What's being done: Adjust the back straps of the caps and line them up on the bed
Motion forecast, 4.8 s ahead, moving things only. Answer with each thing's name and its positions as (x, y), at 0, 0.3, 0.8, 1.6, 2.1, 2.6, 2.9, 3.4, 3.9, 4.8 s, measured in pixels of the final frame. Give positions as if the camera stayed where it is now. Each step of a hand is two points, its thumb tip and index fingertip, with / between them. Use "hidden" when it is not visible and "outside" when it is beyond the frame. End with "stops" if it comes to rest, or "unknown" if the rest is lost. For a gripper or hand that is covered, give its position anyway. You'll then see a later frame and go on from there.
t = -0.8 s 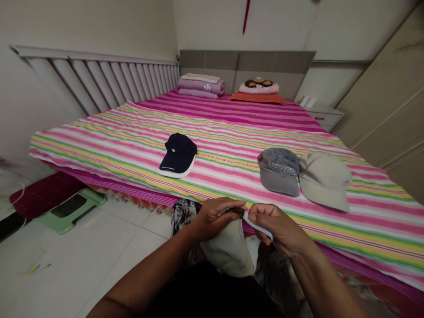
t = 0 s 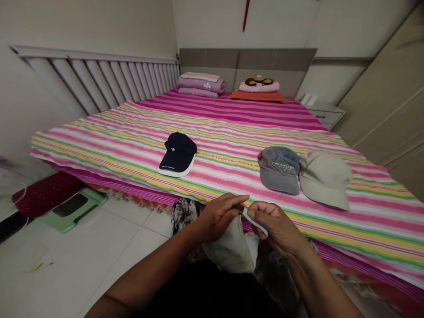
left hand: (238, 213)/(251, 196) (237, 210)/(240, 193) (237, 216)/(239, 196) (232, 215)/(231, 193) (232, 215)/(232, 193) (233, 215)/(235, 201) (232, 211)/(232, 202) (229, 211)/(229, 201) (220, 200)/(233, 206) (223, 211)/(225, 212)
right hand: (248, 211)/(251, 220) (244, 209)/(248, 221) (241, 207)/(244, 221) (239, 212)/(241, 217) (242, 210)/(241, 223) (238, 207)/(241, 221) (238, 203)/(237, 218) (239, 210)/(242, 225) (238, 210)/(244, 226) (249, 226)/(242, 228)

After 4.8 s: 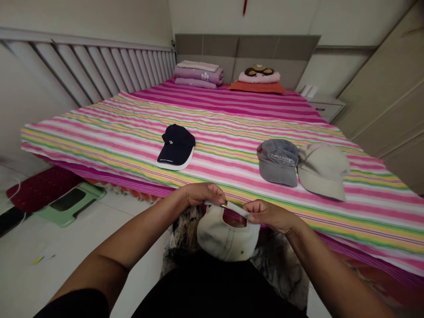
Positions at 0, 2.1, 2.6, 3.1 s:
white cap with polo player logo: (228, 234) (241, 217) (226, 205) (239, 197)
right hand: (249, 217)/(242, 219) (280, 178)/(259, 175) (259, 191)/(230, 200) (265, 173)/(259, 172)

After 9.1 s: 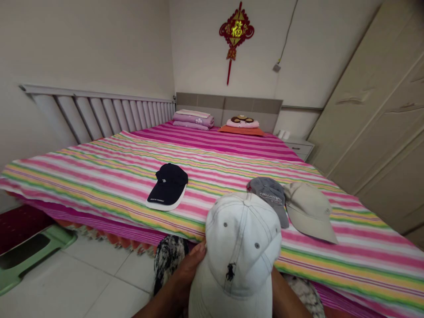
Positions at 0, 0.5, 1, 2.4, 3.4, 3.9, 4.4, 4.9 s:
white cap with polo player logo: (238, 256) (237, 251) (230, 244) (234, 185) (231, 194) stops
navy baseball cap: (169, 184) (169, 184) (169, 184) (169, 184) (169, 183) (172, 160) (217, 221) (225, 249)
left hand: (208, 246)/(216, 241) (207, 241)/(226, 244) (203, 234)/(219, 237) (221, 188)/(221, 190) (160, 202)/(160, 205) (165, 173)/(163, 173) (195, 258)/(196, 244) (190, 236)/(199, 237)

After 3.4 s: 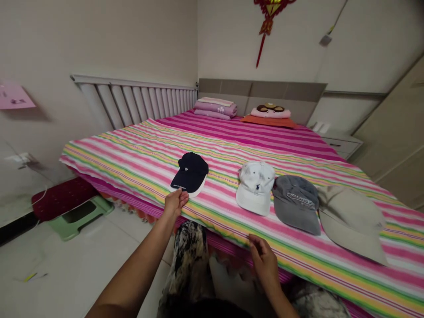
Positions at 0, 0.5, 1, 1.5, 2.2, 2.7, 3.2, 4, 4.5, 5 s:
navy baseball cap: (191, 171) (195, 149) (239, 215) (247, 245) (258, 277) (254, 290) (254, 299) (250, 306) (249, 305) (247, 302)
left hand: (182, 188)/(182, 191) (189, 161)/(187, 161) (214, 246)/(216, 233) (210, 224)/(219, 227) (216, 227)/(226, 226) (231, 235)/(234, 230) (242, 235)/(240, 234) (247, 258)/(247, 240) (239, 243)/(241, 234) (238, 242)/(241, 234)
right hand: (250, 242)/(248, 237) (244, 248)/(242, 247) (269, 210)/(253, 200) (282, 233)/(269, 225) (303, 275)/(295, 269) (308, 287)/(297, 278) (314, 275)/(294, 258) (285, 246)/(280, 249) (265, 248)/(270, 260) (260, 248)/(265, 259)

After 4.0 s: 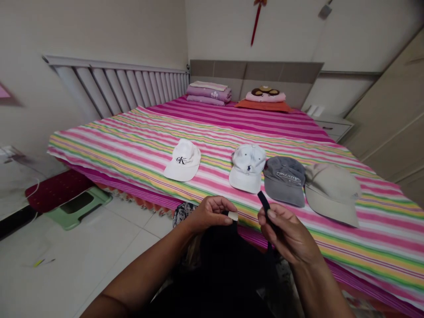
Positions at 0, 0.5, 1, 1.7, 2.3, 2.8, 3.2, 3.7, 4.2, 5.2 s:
left hand: (233, 224)/(235, 211) (226, 213)/(229, 206) (225, 212)/(229, 206) (227, 212)/(230, 206) (229, 215)/(232, 208) (230, 216)/(235, 210) (231, 227)/(232, 212) (229, 230)/(234, 215) (231, 230)/(233, 217) (232, 231)/(234, 220)
right hand: (266, 211)/(262, 214) (249, 214)/(253, 224) (245, 215)/(250, 224) (242, 214)/(243, 224) (241, 216)/(243, 227) (242, 215)/(245, 226) (243, 218)/(244, 227) (244, 219)/(246, 229) (244, 220)/(246, 231) (240, 222)/(240, 227)

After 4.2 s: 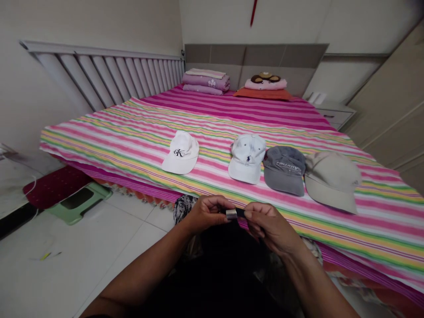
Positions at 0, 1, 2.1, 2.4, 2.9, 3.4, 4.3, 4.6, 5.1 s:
navy baseball cap: (233, 257) (233, 257) (231, 256) (230, 256) (230, 257) (229, 254) (233, 246) stops
left hand: (231, 221)/(233, 207) (232, 222)/(234, 211) (232, 219)/(235, 210) (230, 217)/(232, 209) (231, 220)/(235, 211) (227, 212)/(233, 210) (227, 199)/(230, 197) (230, 204)/(232, 200) (232, 206)/(233, 201)
right hand: (244, 211)/(246, 222) (239, 212)/(240, 218) (237, 213)/(242, 212) (238, 212)/(242, 211) (238, 216)/(243, 211) (235, 209)/(241, 208) (238, 203)/(243, 213) stops

